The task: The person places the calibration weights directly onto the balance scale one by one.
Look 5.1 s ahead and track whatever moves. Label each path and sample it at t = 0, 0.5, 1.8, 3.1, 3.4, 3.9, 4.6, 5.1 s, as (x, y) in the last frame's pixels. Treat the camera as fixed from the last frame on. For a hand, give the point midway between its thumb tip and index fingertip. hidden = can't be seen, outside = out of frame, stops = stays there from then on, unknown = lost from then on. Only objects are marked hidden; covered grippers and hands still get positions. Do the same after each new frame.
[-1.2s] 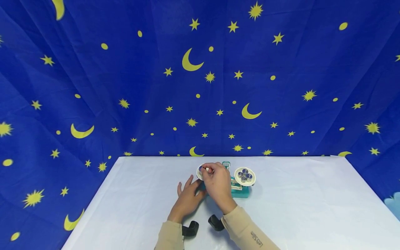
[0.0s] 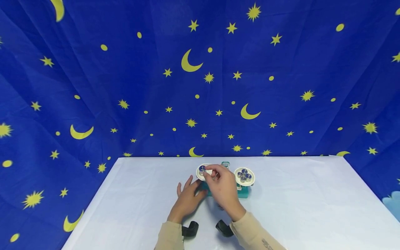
right hand: (203, 171) (208, 177) (217, 197) (218, 205) stops

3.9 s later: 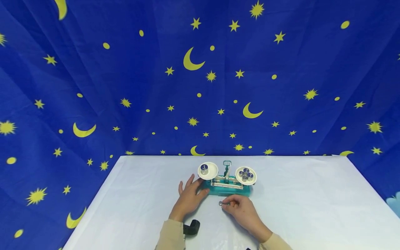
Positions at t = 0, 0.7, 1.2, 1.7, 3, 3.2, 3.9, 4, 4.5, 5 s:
medium steel calibration weight: (224, 206) (223, 206) (223, 205) (223, 204) (216, 195) (214, 193) (209, 187) (208, 186) (206, 182) (205, 178)
right hand: (221, 206) (221, 206) (221, 206) (220, 205) (214, 196) (213, 194) (207, 188) (207, 188) (205, 183) (203, 179)

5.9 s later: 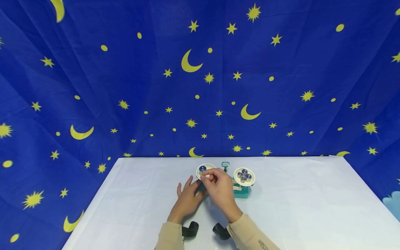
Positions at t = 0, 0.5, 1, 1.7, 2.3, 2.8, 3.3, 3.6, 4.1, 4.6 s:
right hand: (201, 176) (202, 176) (202, 176) (202, 175) (203, 175) (208, 178) (212, 184) (213, 190) (216, 199) (217, 203)

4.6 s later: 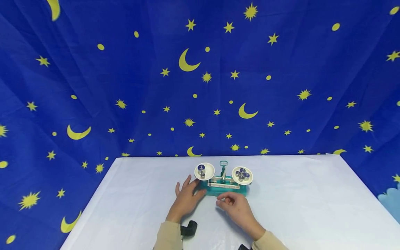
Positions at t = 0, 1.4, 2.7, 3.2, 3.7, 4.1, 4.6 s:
small steel calibration weight: (217, 203) (217, 203) (217, 203) (217, 202) (216, 200) (216, 198) (215, 193)
right hand: (215, 202) (215, 203) (216, 203) (215, 203) (215, 201) (215, 199) (214, 193)

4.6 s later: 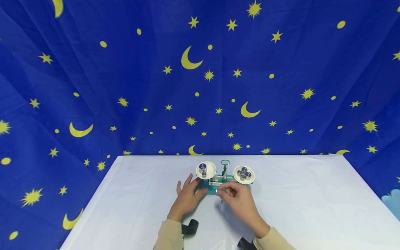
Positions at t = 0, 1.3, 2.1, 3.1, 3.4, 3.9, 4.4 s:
small steel calibration weight: (217, 192) (213, 178) (210, 174) stops
right hand: (216, 192) (211, 178) (208, 174) (207, 173) (207, 173) (207, 173) (210, 176)

